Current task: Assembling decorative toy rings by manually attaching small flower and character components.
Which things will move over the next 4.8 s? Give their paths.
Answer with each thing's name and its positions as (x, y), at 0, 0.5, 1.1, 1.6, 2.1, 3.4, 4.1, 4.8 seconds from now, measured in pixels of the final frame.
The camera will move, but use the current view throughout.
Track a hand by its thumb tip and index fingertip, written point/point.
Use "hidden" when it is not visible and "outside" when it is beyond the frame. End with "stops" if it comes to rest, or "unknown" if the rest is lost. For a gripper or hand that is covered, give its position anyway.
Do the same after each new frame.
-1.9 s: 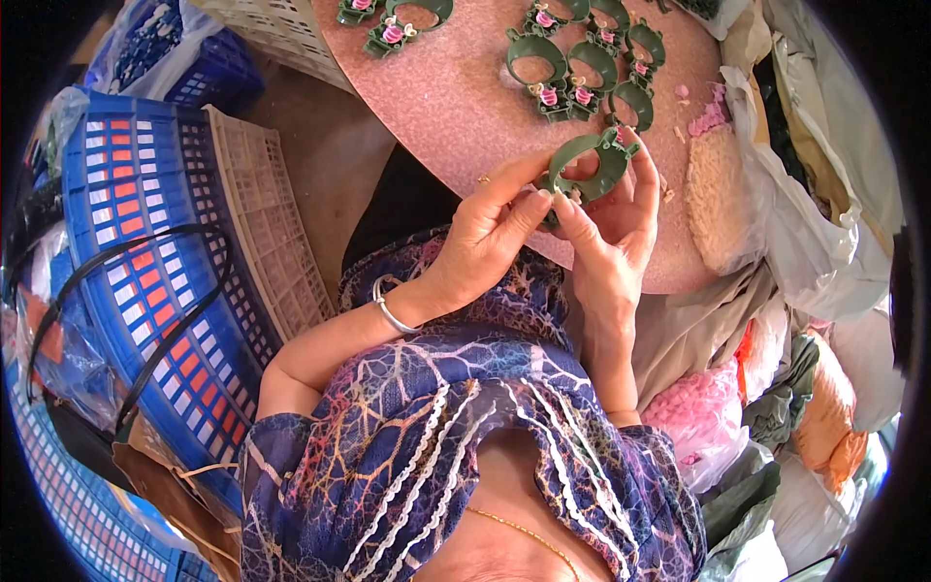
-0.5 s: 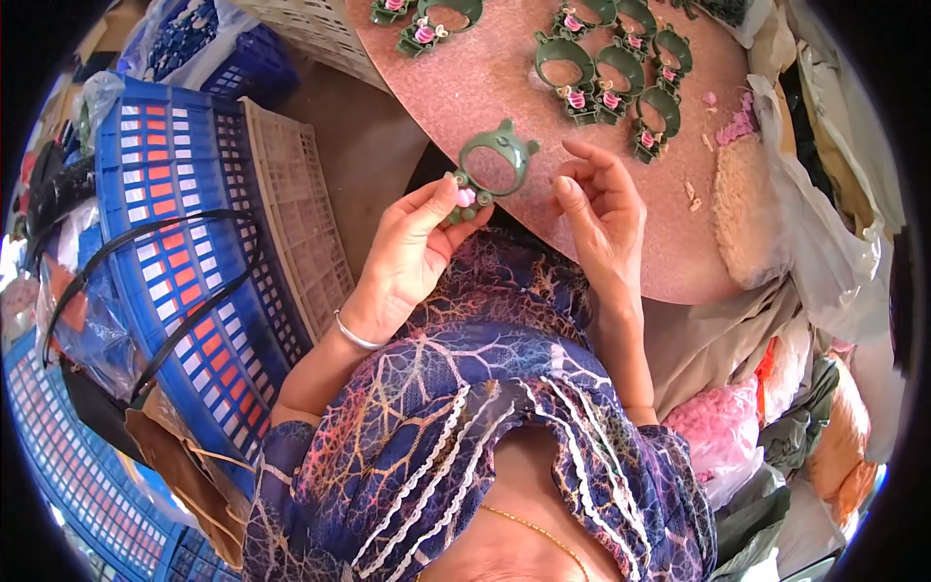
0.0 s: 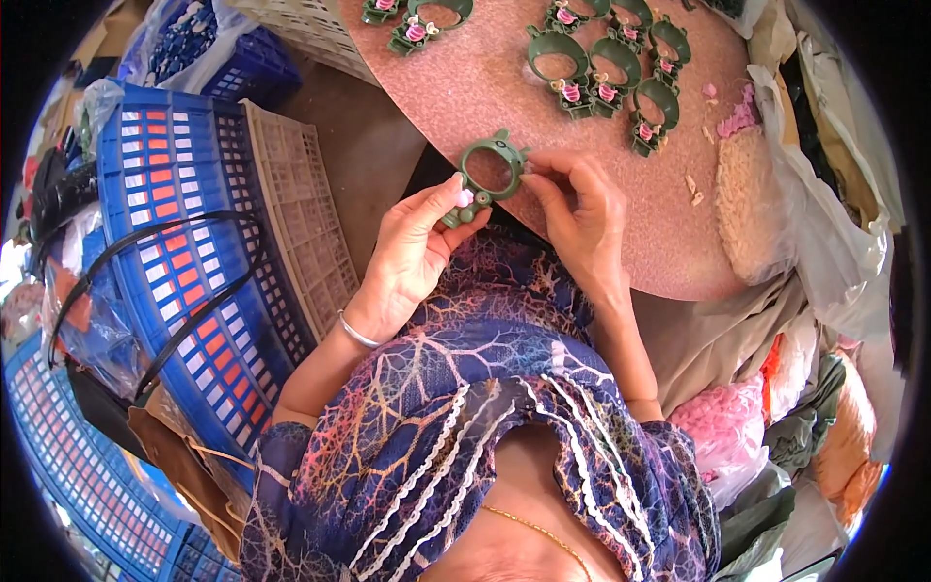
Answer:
green bear-shaped toy ring with pink decoration: (486, 175) (487, 174) (501, 159) (509, 151) (514, 158) (529, 136) (535, 142) (536, 143)
small dark green plastic piece: hidden hidden hidden hidden hidden (638, 186) (548, 178) (542, 171)
left hand: (448, 183)/(465, 187) (451, 178)/(465, 183) (499, 202)/(479, 152) (501, 182)/(485, 142) (503, 185)/(487, 146) (516, 170)/(503, 129) (515, 181)/(507, 133) (518, 187)/(510, 135)
right hand: (534, 177)/(537, 160) (520, 184)/(529, 159) (524, 171)/(538, 148) (651, 161)/(650, 138) (718, 32)/(721, 15) (624, 191)/(634, 153) (554, 188)/(559, 173) (549, 172)/(556, 163)

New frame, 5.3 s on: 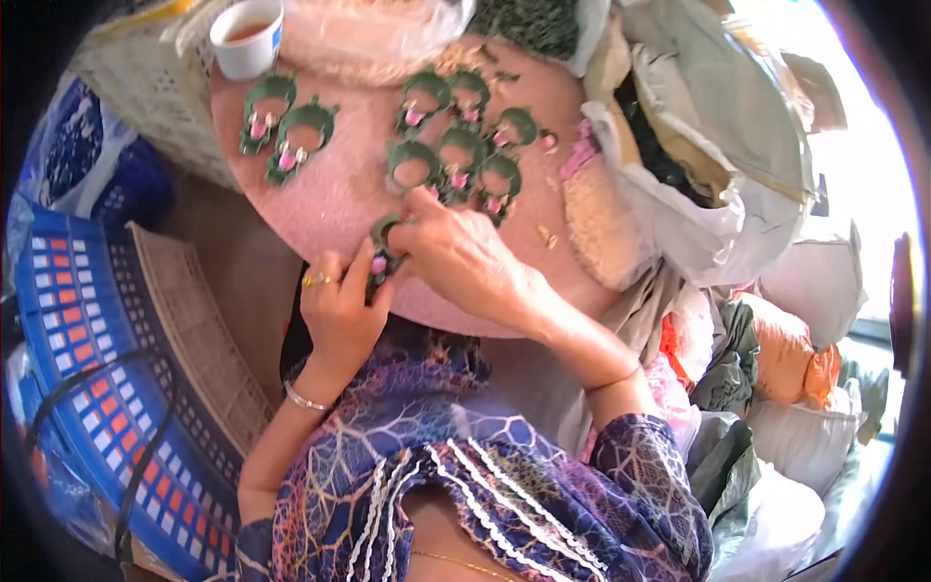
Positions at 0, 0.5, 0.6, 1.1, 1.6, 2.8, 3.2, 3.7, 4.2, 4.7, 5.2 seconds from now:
green bear-shaped toy ring with pink decoration: (386, 247) (392, 246) (393, 244) (395, 244) (393, 249) (402, 238) (394, 241) (403, 243) (405, 245) (407, 245) (396, 237)
green bear-shaped toy ring: (512, 131) (529, 131) (533, 132) (527, 138) stops
small dark green plastic piece: hidden hidden hidden hidden hidden (485, 189) (413, 237) hidden hidden hidden hidden
left hand: (383, 273)/(372, 237) (385, 271)/(370, 239) (384, 270)/(369, 237) (384, 276)/(374, 238) (382, 278)/(370, 241) (387, 273)/(378, 237) (391, 275)/(375, 240) (396, 276)/(379, 239) (405, 282)/(383, 244) (410, 282)/(387, 243) (400, 284)/(385, 246)
right hand: (412, 255)/(411, 238) (550, 131)/(548, 127) (550, 132)/(550, 130) (583, 141)/(577, 131) (561, 142)/(556, 133) (482, 198)/(467, 171) (406, 250)/(408, 232) (395, 230)/(400, 220) (405, 246)/(415, 237) (403, 243)/(410, 233) (390, 189)/(345, 152)

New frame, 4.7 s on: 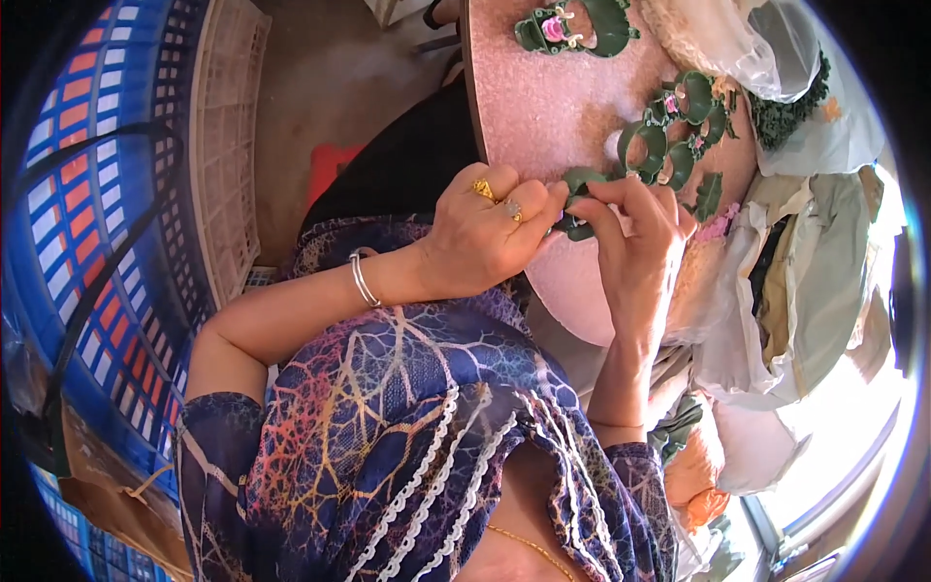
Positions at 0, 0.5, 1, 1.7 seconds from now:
green bear-shaped toy ring with pink decoration: (579, 202) (569, 182) (562, 195) hidden
left hand: (544, 228)/(563, 185) (534, 223)/(558, 186) (530, 207)/(541, 169) unknown
right hand: (581, 200)/(594, 196) (610, 145)/(615, 81) (707, 227)/(747, 217) (579, 239)/(591, 229)

